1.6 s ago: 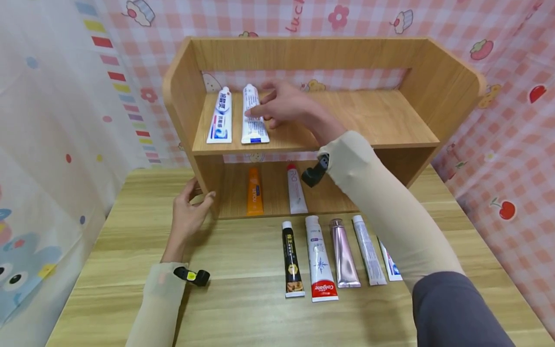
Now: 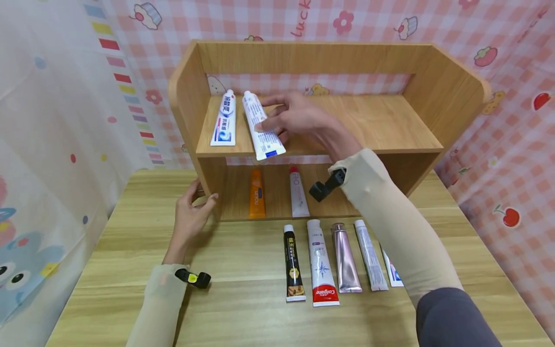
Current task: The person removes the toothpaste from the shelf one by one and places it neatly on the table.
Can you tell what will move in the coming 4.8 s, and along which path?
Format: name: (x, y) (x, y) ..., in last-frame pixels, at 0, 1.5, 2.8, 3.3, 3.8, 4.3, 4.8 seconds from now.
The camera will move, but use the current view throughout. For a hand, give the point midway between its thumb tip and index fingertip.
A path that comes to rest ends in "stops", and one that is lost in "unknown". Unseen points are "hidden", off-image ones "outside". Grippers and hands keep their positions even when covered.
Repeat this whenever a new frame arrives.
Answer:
white toothpaste tube with small blue print: (261, 126) (266, 144) (266, 197) (266, 216) (266, 228) (267, 240) (266, 251)
right hand: (258, 118) (265, 135) (266, 189) (265, 206) (264, 217) (266, 228) (263, 237)

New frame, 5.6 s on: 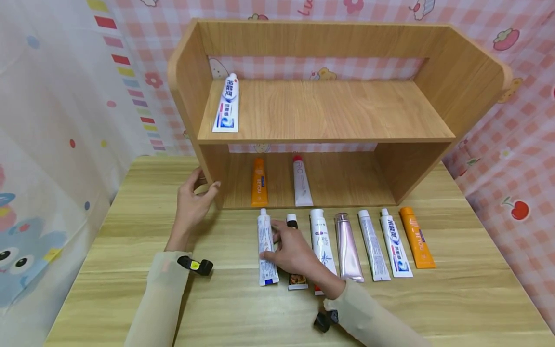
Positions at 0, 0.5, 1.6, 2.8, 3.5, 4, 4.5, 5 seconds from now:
right hand: (265, 234) (268, 235) (276, 218) (281, 176) (286, 130) (271, 107) (261, 88) (253, 77)

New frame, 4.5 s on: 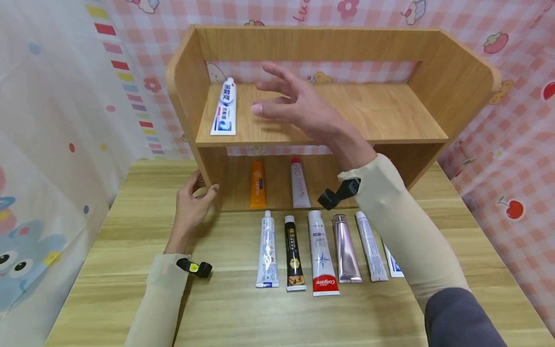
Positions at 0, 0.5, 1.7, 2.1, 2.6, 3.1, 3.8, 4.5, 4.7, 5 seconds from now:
white toothpaste tube with large blue Chinese lettering: (225, 108) (225, 108) (225, 108) (225, 108) (228, 108) (228, 110) (230, 108) (235, 109) (236, 111) (239, 114)
right hand: (258, 91) (250, 81) (230, 95) (227, 98) (228, 100) (229, 103) (230, 104) (236, 103) (236, 105) (239, 109)

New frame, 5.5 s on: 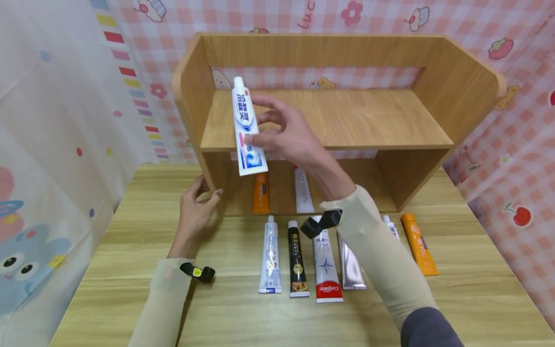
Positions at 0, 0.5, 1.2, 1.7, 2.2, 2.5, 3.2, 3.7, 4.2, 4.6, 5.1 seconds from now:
white toothpaste tube with large blue Chinese lettering: (247, 128) (248, 150) (255, 181) (256, 205) (257, 218) (254, 225) (243, 246) (237, 251) stops
right hand: (247, 122) (250, 144) (258, 172) (257, 195) (258, 208) (255, 215) (244, 234) (240, 239) stops

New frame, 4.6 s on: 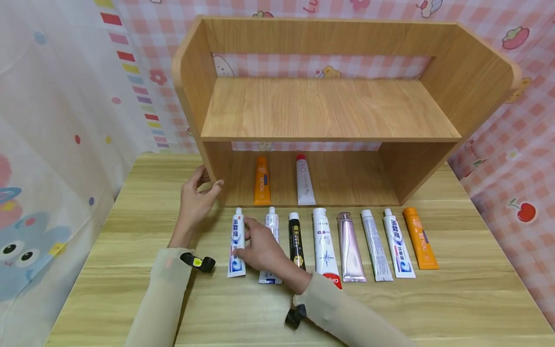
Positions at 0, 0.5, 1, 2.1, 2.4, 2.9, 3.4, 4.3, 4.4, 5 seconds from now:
right hand: (240, 231) (244, 232) (248, 217) (267, 178) (268, 175) (266, 173) (263, 176) stops

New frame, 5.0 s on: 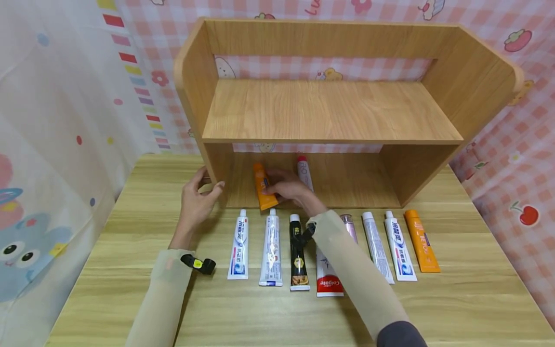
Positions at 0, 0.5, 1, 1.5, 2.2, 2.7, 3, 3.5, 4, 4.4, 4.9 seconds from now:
orange toothpaste tube: (264, 187) (266, 184) (270, 183) (277, 188) (302, 201) (323, 206) (331, 210) (358, 218) (384, 221) (412, 217) (434, 225)
right hand: (263, 181) (265, 180) (270, 179) (277, 183) (301, 194) (320, 200) (329, 204) (354, 211) (380, 214) (406, 212) (427, 218)

